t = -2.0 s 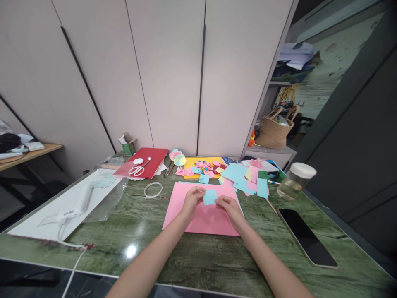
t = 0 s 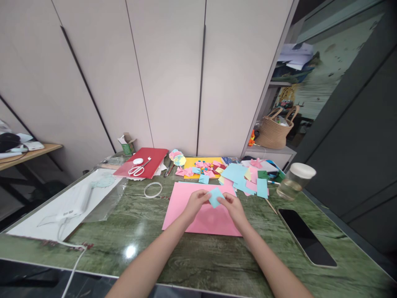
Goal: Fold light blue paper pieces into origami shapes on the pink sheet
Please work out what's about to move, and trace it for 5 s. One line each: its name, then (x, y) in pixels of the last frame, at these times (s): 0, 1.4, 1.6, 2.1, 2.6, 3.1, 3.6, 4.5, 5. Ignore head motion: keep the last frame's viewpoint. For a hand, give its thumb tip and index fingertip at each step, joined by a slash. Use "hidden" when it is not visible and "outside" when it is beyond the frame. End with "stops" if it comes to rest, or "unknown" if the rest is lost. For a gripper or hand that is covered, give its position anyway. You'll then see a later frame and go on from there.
light blue folded origami paper: (215, 198) (214, 205) (212, 206) (208, 210) (205, 204) (205, 203) (205, 203) (209, 203) (208, 200)
left hand: (211, 194)/(212, 197) (213, 198)/(213, 192) (213, 199)/(213, 193) (210, 199)/(210, 201) (206, 196)/(202, 198) (206, 194)/(202, 196) (206, 193)/(203, 195) (209, 194)/(209, 198) (211, 197)/(208, 191)
right hand: (219, 198)/(220, 202) (219, 197)/(220, 204) (217, 199)/(216, 204) (212, 205)/(214, 210) (214, 203)/(210, 198) (211, 208)/(211, 192) (211, 208)/(210, 193) (215, 205)/(212, 203) (214, 204)/(212, 203)

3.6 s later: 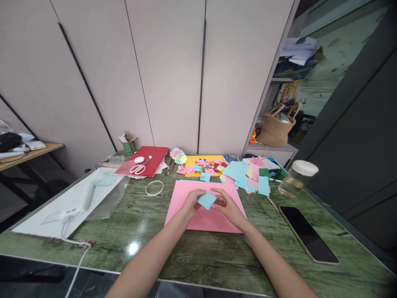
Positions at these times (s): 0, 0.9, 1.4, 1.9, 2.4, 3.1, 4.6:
light blue folded origami paper: (207, 200) (210, 201) (210, 198) (209, 198) (214, 202) (217, 201) (220, 199)
left hand: (207, 191)/(205, 193) (211, 192)/(210, 196) (213, 195)/(210, 189) (212, 196)/(210, 194) (211, 192)/(213, 195) (216, 195)/(215, 193) (216, 195)/(215, 192)
right hand: (213, 206)/(212, 190) (217, 202)/(213, 200) (216, 202)/(214, 200) (216, 202)/(213, 199) (217, 198)/(218, 196) (219, 195)/(221, 191) (223, 193)/(225, 199)

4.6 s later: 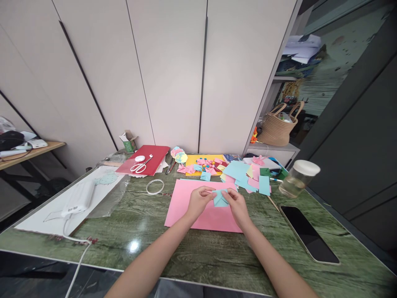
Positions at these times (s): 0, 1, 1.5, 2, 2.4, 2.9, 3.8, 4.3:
left hand: (216, 194)/(215, 191) (216, 194)/(215, 191) (217, 195)/(216, 191) (214, 193)/(215, 189) (214, 192)/(214, 188) (211, 190)/(211, 187) (210, 190)/(210, 186) (213, 191)/(215, 187)
right hand: (224, 193)/(225, 198) (224, 193)/(228, 200) (227, 191)/(228, 199) (220, 195)/(220, 198) (218, 196)/(215, 196) (215, 199)/(213, 198) (213, 201)/(212, 199) (220, 195)/(220, 199)

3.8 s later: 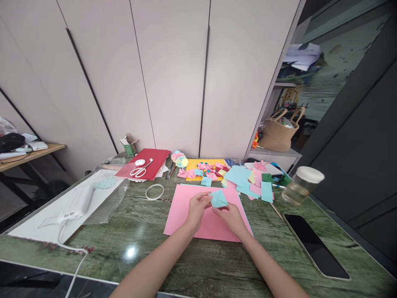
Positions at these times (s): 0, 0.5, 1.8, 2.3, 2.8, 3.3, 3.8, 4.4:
left hand: (211, 196)/(212, 193) (214, 198)/(216, 193) (218, 203)/(217, 197) (217, 205)/(216, 197) (214, 201)/(214, 196) (215, 200)/(217, 196) (216, 202)/(215, 197) (217, 204)/(216, 198)
right hand: (215, 208)/(214, 206) (222, 202)/(222, 206) (223, 201)/(221, 202) (224, 199)/(220, 199) (221, 203)/(218, 201) (223, 203)/(220, 201) (222, 203)/(222, 207) (221, 203)/(221, 207)

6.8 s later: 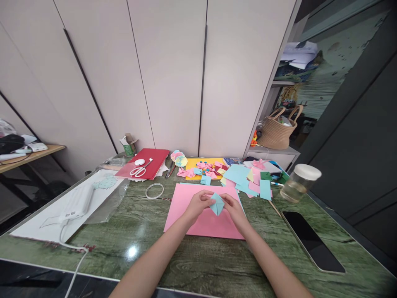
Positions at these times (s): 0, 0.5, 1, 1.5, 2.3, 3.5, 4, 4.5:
left hand: (215, 201)/(215, 195) (215, 199)/(215, 199) (218, 204)/(217, 200) (212, 198)/(211, 192) (208, 196)/(211, 192) (216, 203)/(216, 193) stops
right hand: (220, 200)/(216, 199) (219, 201)/(218, 204) (219, 201)/(219, 205) (217, 204)/(215, 207) (221, 200)/(218, 191) (220, 200)/(221, 196) (220, 199)/(219, 197) (220, 199)/(218, 201)

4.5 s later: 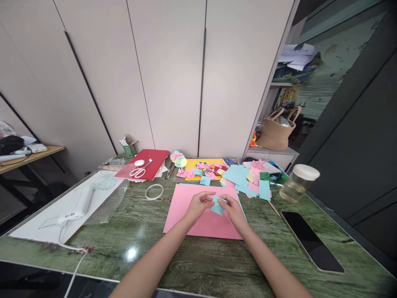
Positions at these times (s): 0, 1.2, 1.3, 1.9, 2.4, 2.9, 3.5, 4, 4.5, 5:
left hand: (215, 203)/(216, 194) (215, 201)/(215, 199) (215, 201)/(215, 198) (212, 197)/(211, 194) (212, 197)/(211, 194) (213, 198)/(213, 195) (214, 198)/(214, 196) (214, 198)/(213, 196) (212, 197)/(212, 194) (211, 196)/(211, 194)

